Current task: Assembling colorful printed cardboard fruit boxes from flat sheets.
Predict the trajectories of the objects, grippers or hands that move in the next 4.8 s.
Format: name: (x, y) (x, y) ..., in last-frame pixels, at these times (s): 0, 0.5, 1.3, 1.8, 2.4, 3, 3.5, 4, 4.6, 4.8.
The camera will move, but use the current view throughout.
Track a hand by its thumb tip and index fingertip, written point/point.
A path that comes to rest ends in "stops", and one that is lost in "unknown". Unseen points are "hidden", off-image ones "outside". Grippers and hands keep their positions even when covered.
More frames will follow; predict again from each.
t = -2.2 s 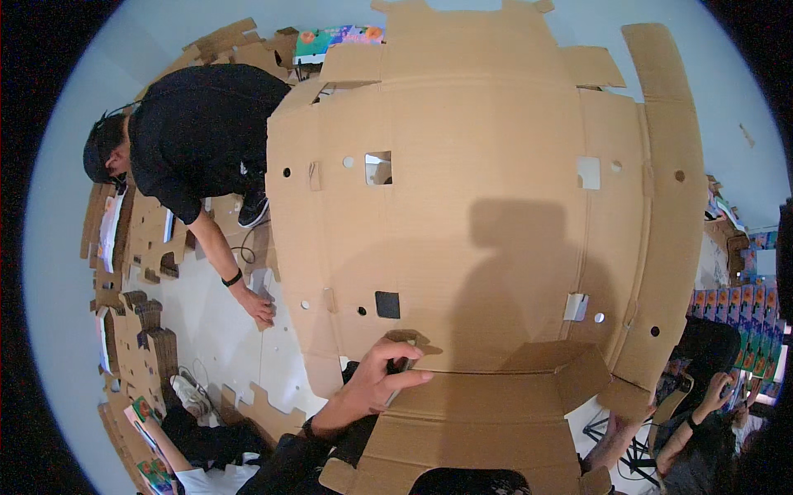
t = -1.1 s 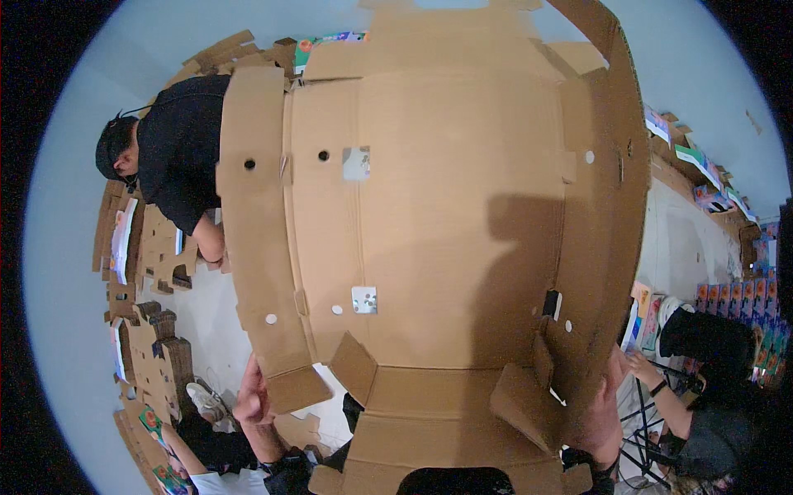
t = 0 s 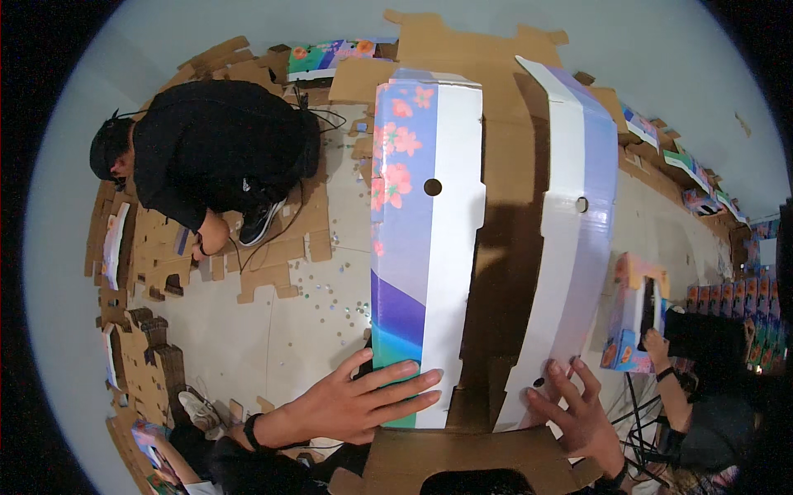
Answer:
printed cardboard peach box with pale orange flap: (493, 260) (498, 246) (498, 241) (543, 225) (529, 261) (530, 243) (549, 236) (509, 202) (501, 186) (496, 188)
left hand: (382, 427)/(431, 393) (396, 399)/(306, 322) (363, 373)/(369, 321) (497, 404)/(479, 340) (342, 452)/(373, 415) (368, 263)/(415, 210) (430, 284)/(494, 218) (433, 260)/(448, 237) (366, 366)/(353, 335) (394, 376)/(390, 340)
right hand: (532, 429)/(525, 395) (549, 399)/(588, 351) (579, 378)/(585, 337) (660, 331)/(676, 316) (511, 395)/(546, 322) (558, 353)/(552, 344) (533, 417)/(576, 321) (588, 301)/(592, 269) (548, 318)/(561, 291) (549, 316)/(565, 289)

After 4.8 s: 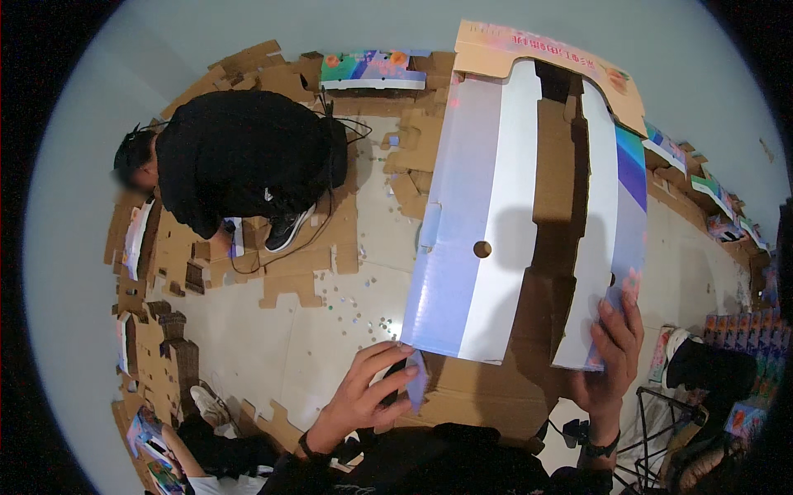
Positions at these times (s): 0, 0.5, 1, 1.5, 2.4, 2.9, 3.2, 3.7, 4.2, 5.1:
printed cardboard peach box with pale orange flap: (533, 223) (543, 221) (555, 233) (558, 238) (538, 240) (513, 269) (517, 296) (518, 300) (519, 300) (523, 293)
left hand: (416, 400)/(416, 367) (437, 391)/(429, 368) (428, 396)/(422, 372) (437, 398)/(418, 361) (414, 373)/(407, 301) (395, 424)/(388, 365) (384, 440)/(404, 403) (382, 442)/(406, 406) (382, 443)/(405, 404) (409, 423)/(384, 368)
right hand: (573, 353)/(591, 329) (604, 378)/(634, 349) (556, 416)/(593, 391) (542, 418)/(614, 368) (581, 392)/(605, 370) (549, 441)/(575, 402) (552, 466)/(594, 390) (549, 469)/(587, 402) (550, 466)/(587, 393) (579, 436)/(613, 384)

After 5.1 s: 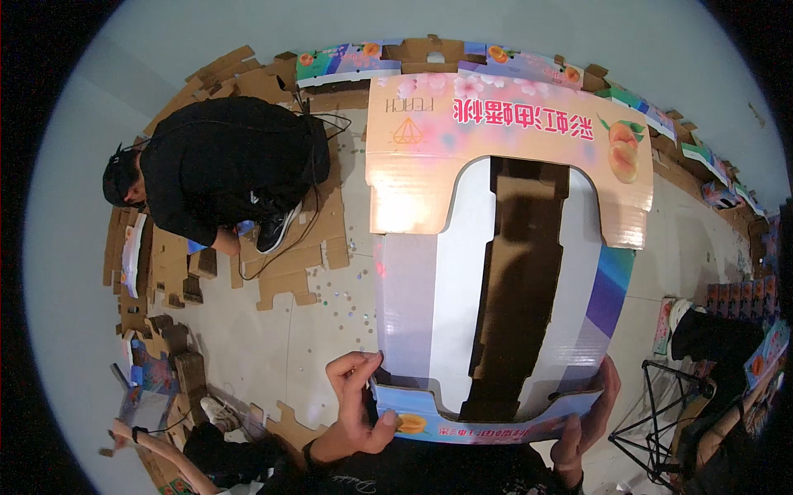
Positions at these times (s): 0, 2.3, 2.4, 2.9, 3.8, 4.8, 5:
printed cardboard peach box with pale orange flap: (506, 272) (503, 266) (498, 260) (552, 229) (603, 262) (591, 231) (591, 231)
left hand: (400, 412)/(368, 359) (398, 389)/(373, 316) (414, 406)/(381, 318) (511, 346)/(430, 243) (579, 364)/(595, 314) (577, 376)/(599, 334) (576, 380)/(596, 335)
right hand: (576, 419)/(611, 362) (589, 386)/(603, 350) (602, 378)/(614, 343) (622, 370)/(670, 335) (601, 325)/(628, 325) (572, 237)/(588, 237) (571, 236)/(591, 232)

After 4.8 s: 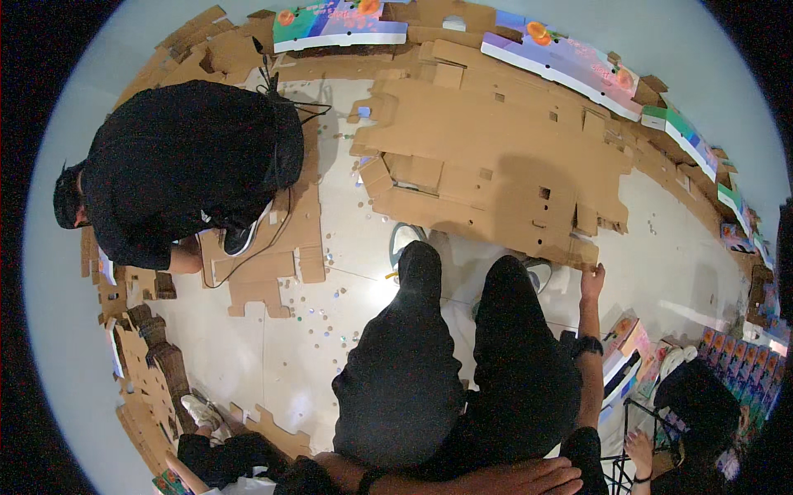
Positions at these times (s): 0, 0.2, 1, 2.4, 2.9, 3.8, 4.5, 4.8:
printed cardboard peach box with yellow-orange flap: (496, 161) (500, 163) (559, 223) (512, 332) (507, 364) (512, 357) (485, 311) (482, 296)
left hand: outside/(582, 490) outside/(580, 486) (551, 453)/(583, 425) outside/(417, 493) (411, 473)/(394, 445) (417, 462)/(430, 470) (359, 442)/(343, 417) (337, 397)/(314, 375)
right hand: (583, 262)/(600, 262) (584, 265)/(605, 263) (677, 347)/(651, 357) (552, 479)/(551, 457) (598, 443)/(622, 434) outside/(611, 473) (525, 486)/(564, 474) (519, 488)/(569, 478)

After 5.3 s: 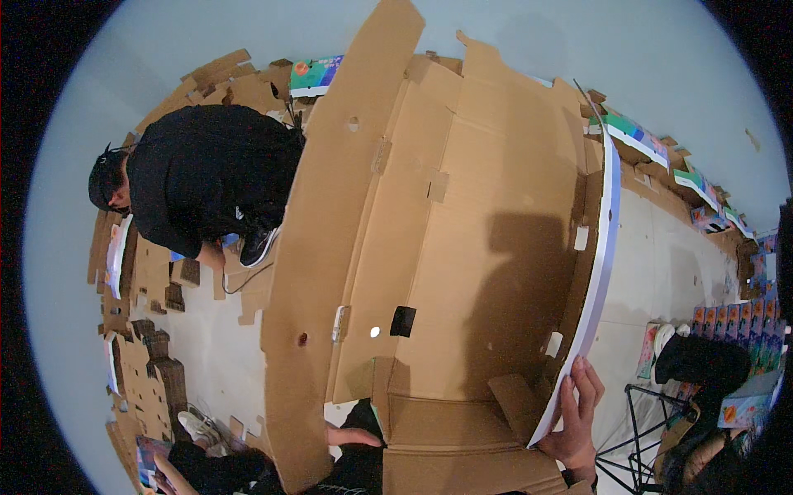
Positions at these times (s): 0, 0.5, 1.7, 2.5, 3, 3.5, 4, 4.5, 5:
printed cardboard peach box with yellow-orange flap: (458, 266) (451, 267) (493, 283) (496, 282) (493, 275) (489, 281) (457, 276) (459, 339) (462, 336)
left hand: (335, 419)/(320, 407) (292, 383)/(270, 364) (360, 459)/(422, 423) (374, 415)/(383, 359) (373, 396)/(383, 359) (377, 400)/(377, 362) (438, 473)/(458, 449) (319, 342)/(277, 283) (364, 308)/(358, 256)
right hand: (541, 416)/(564, 376) (521, 423)/(539, 387) (531, 465)/(519, 421) (570, 415)/(579, 371) (574, 407)/(570, 369) (564, 406)/(565, 378) (640, 350)/(669, 308) (479, 439)/(492, 392) (484, 440)/(485, 394)

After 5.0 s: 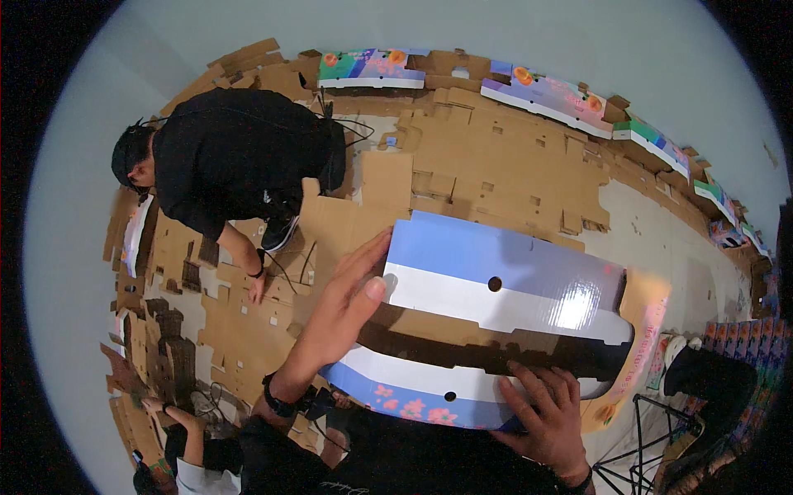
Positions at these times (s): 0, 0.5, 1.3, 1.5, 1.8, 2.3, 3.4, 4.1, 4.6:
printed cardboard peach box with yellow-orange flap: (483, 324) (474, 340) (605, 225) (553, 256) (525, 247) (523, 248) (522, 228) (527, 223) (525, 265)
left hand: (390, 288)/(387, 238) (390, 283)/(402, 266) (532, 237)/(556, 219) (475, 297)/(496, 274) (446, 346)/(457, 317) (394, 379)/(376, 350) (428, 376)/(390, 271) (421, 312)/(413, 277) (401, 412)/(403, 337)
right hand: (495, 433)/(501, 385) (492, 442)/(486, 398) (570, 360)/(657, 311) (560, 365)/(602, 312) (550, 359)/(582, 321) (559, 398)/(583, 384) (546, 389)/(593, 320) (577, 344)/(583, 343) (559, 431)/(586, 374)

